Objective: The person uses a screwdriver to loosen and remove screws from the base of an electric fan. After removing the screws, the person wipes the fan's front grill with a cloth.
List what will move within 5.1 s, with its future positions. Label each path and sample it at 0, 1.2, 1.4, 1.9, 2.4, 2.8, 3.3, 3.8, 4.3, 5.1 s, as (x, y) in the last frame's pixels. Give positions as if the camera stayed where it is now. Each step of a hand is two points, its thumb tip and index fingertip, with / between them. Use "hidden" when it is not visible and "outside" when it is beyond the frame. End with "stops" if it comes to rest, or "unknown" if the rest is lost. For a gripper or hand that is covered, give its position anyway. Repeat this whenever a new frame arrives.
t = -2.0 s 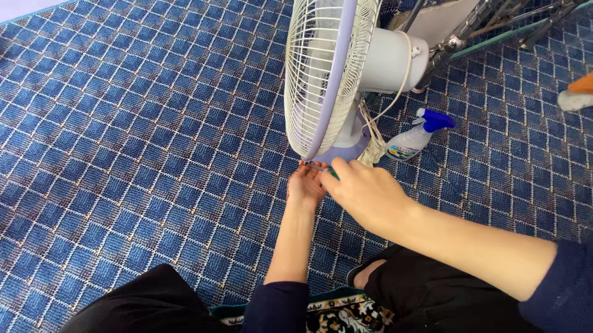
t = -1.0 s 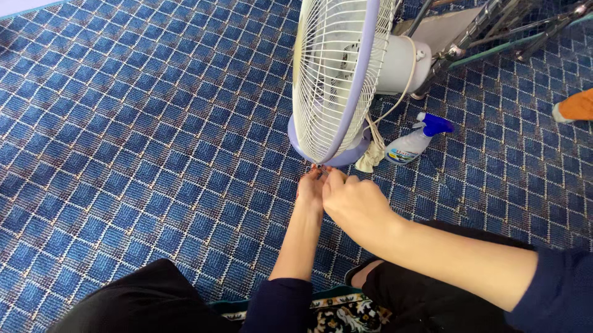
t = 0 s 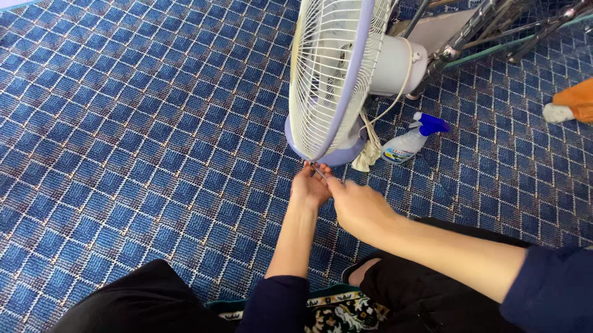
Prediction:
green-handled screwdriver: (326, 179) (338, 180) (337, 180) (336, 179) (334, 180) (333, 180) (325, 170) (338, 170) (335, 174) (333, 173)
left hand: (307, 167)/(312, 164) (306, 164)/(314, 166) (308, 169)/(315, 166) (305, 164)/(312, 164) (303, 161)/(310, 170) (303, 160)/(304, 165) (304, 161)/(303, 162) (304, 161)/(305, 162) (301, 162)/(302, 161) (299, 161)/(299, 159)
right hand: (334, 202)/(329, 182) (350, 189)/(345, 175) (344, 192)/(340, 182) (342, 192)/(338, 181) (347, 189)/(339, 172) (336, 174)/(332, 179) (339, 191)/(333, 181) (347, 177)/(347, 162) (348, 170)/(348, 179) (346, 165)/(351, 173)

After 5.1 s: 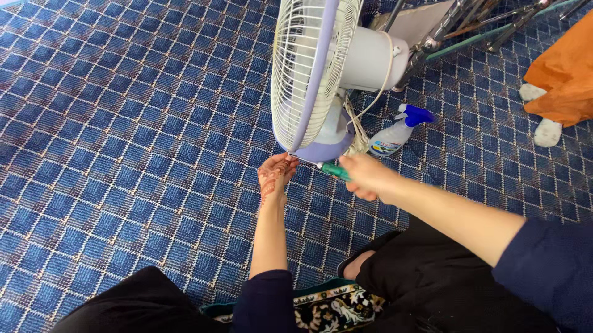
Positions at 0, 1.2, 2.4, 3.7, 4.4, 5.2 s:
green-handled screwdriver: (323, 166) (323, 171) (329, 172) (321, 166) (328, 179) (317, 177)
left hand: (289, 157)/(289, 155) (299, 160)/(301, 159) (295, 159)/(298, 159) (294, 161)/(297, 159) (298, 164)/(302, 161) (302, 164)/(304, 160)
right hand: (335, 158)/(341, 165) (341, 192)/(333, 183) (335, 177)/(334, 172) (341, 185)/(328, 173) (334, 192)/(342, 188) (332, 196)/(326, 182)

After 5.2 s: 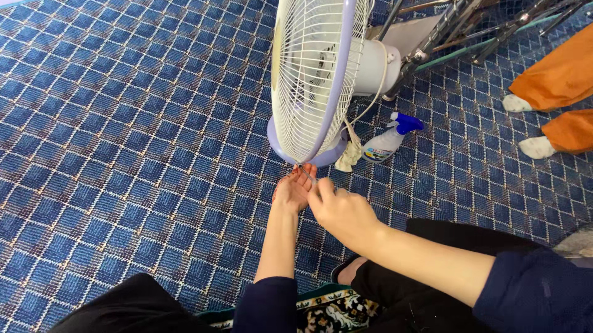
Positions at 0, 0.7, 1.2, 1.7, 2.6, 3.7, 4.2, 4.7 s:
green-handled screwdriver: (314, 181) (323, 191) (314, 193) (315, 189) (334, 188) (336, 194) (335, 189) (334, 184)
left hand: (297, 169)/(300, 165) (294, 171)/(300, 165) (297, 168)/(303, 165) (299, 168)/(306, 167) (307, 166)/(313, 163) (301, 163)/(309, 161) (297, 160)/(308, 156) (293, 161)/(308, 155)
right hand: (328, 200)/(322, 186) (326, 196)/(322, 193) (320, 212)/(315, 191) (314, 192)/(315, 189) (344, 203)/(340, 185) (332, 189)/(333, 187) (338, 198)/(324, 176) (343, 185)/(336, 184)

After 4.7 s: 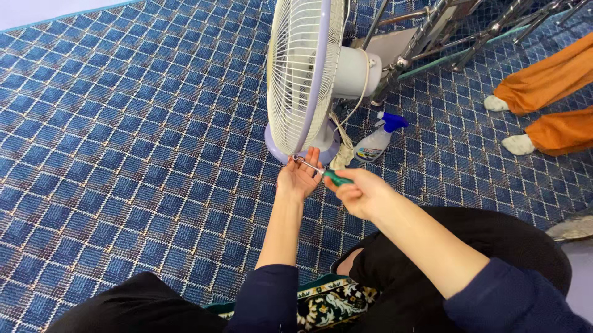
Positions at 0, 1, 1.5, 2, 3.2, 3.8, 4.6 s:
green-handled screwdriver: (327, 173) (321, 167) (328, 165) (318, 148) (311, 140) (322, 153) (311, 170)
left hand: (289, 158)/(302, 152) (295, 161)/(310, 155) (288, 156)/(299, 155) (288, 160)/(300, 157) (285, 162)/(291, 161) stops
right hand: (335, 173)/(329, 173) (325, 173)/(324, 163) (340, 175)/(340, 166) (338, 152)/(332, 140) (340, 150)/(320, 135) (339, 141)/(362, 161) (320, 182)/(316, 167)

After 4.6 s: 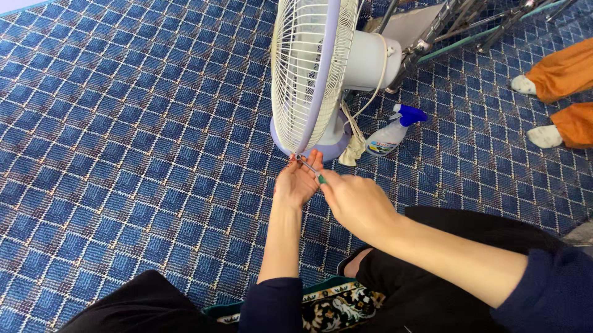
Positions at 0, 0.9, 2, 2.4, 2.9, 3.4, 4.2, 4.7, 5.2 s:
green-handled screwdriver: (320, 178) (331, 164) (333, 162) (334, 161) (332, 165) (331, 168) (338, 171) (343, 173) (335, 172)
left hand: (292, 157)/(302, 158) (304, 161)/(312, 155) (298, 161)/(310, 155) (295, 159)/(309, 155) (298, 158)/(308, 159) stops
right hand: (329, 191)/(325, 174) (337, 170)/(334, 160) (338, 177)/(337, 170) (343, 156)/(340, 162) (329, 170)/(325, 163) (340, 163)/(337, 168) (320, 186)/(319, 178) (361, 175)/(358, 181) (322, 184)/(322, 174)

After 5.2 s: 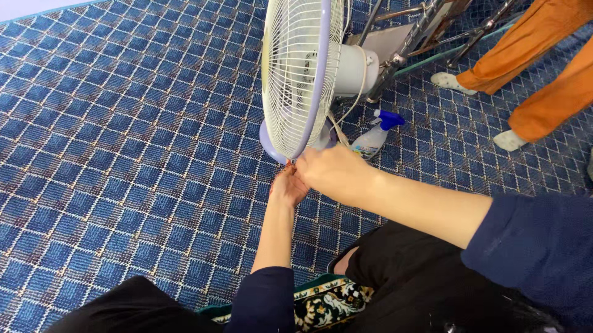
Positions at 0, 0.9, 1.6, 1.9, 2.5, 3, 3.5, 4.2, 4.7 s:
green-handled screwdriver: (323, 168) (309, 165) (318, 150) (345, 191) (317, 185) stops
cream cleaning cloth: (343, 148) (343, 148) (343, 148) (343, 148) (346, 145) (347, 143) (351, 148) (374, 142) (358, 35)
left hand: (289, 163)/(300, 159) (289, 161)/(295, 163) (285, 159)/(294, 162) (280, 161)/(294, 162) (257, 182)/(266, 180) (250, 187)/(261, 183) (253, 177)/(262, 175) (328, 118)/(278, 42) (321, 111)/(292, 25)
right hand: (312, 174)/(311, 166) (321, 177)/(324, 164) (336, 154)/(330, 145) (364, 201)/(378, 208) (341, 173)/(332, 162) (338, 175)/(334, 167) (338, 172)/(334, 165) (352, 128)/(351, 120) (339, 94)/(324, 62)

